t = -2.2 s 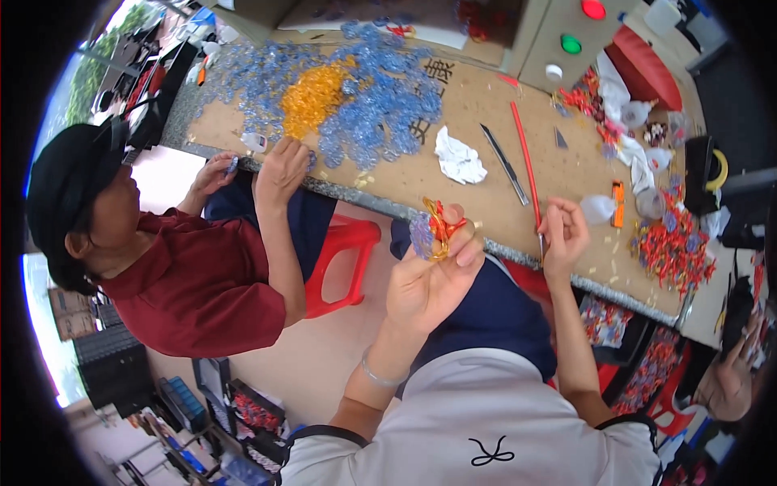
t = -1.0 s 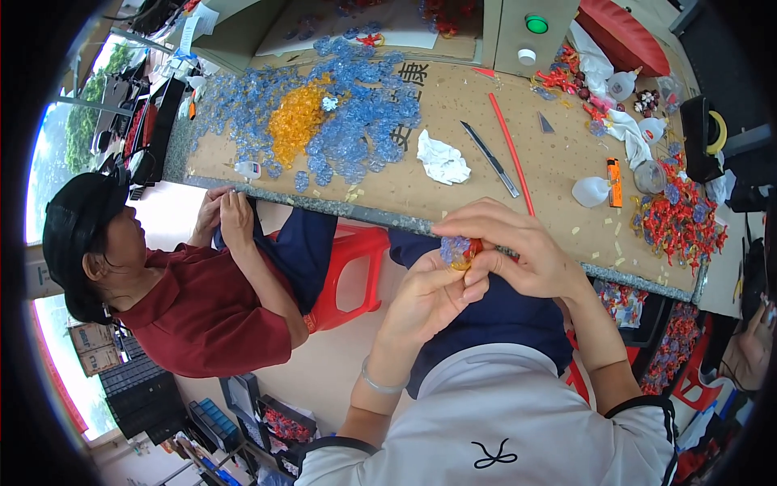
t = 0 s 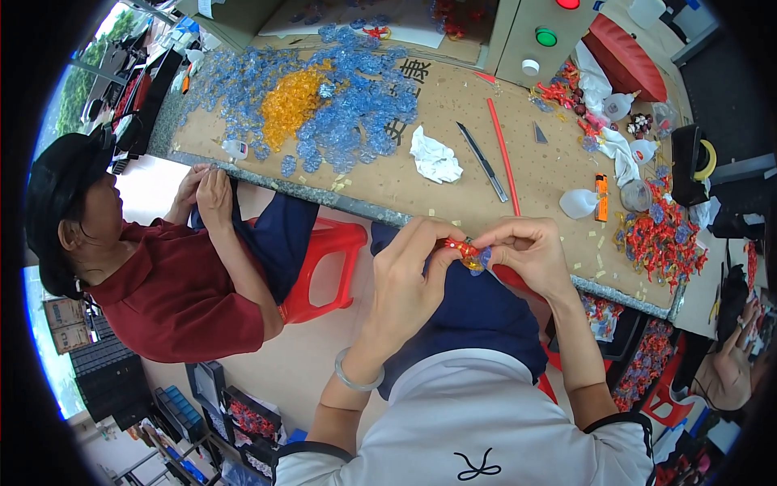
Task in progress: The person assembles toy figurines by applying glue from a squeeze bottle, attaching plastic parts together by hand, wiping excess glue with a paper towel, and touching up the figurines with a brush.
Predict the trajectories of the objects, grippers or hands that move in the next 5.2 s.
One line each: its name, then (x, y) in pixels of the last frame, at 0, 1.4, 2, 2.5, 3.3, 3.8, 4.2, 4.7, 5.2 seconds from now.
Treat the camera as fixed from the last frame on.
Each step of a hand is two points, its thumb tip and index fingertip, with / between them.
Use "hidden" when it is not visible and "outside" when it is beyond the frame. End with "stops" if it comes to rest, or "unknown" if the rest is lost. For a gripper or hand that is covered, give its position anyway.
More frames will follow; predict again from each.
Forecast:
red, amber and blue plastic toy figurine: (469, 254) (480, 265) (470, 253) (487, 288) (494, 307) (482, 304) (486, 301) (493, 295) (493, 302)
left hand: (453, 246)/(458, 233) (451, 251)/(469, 238) (454, 253)/(455, 248) (458, 275)/(469, 260) (475, 299)/(489, 281) (463, 293)/(475, 276) (460, 291)/(477, 277) (465, 288)/(488, 270) (462, 289)/(488, 277)
right hand: (484, 255)/(476, 240) (495, 254)/(487, 249) (480, 256)/(489, 257) (500, 278)/(496, 276) (513, 292)/(511, 291) (498, 296)/(498, 289) (502, 289)/(499, 286) (502, 289)/(505, 280) (504, 294)/(508, 288)

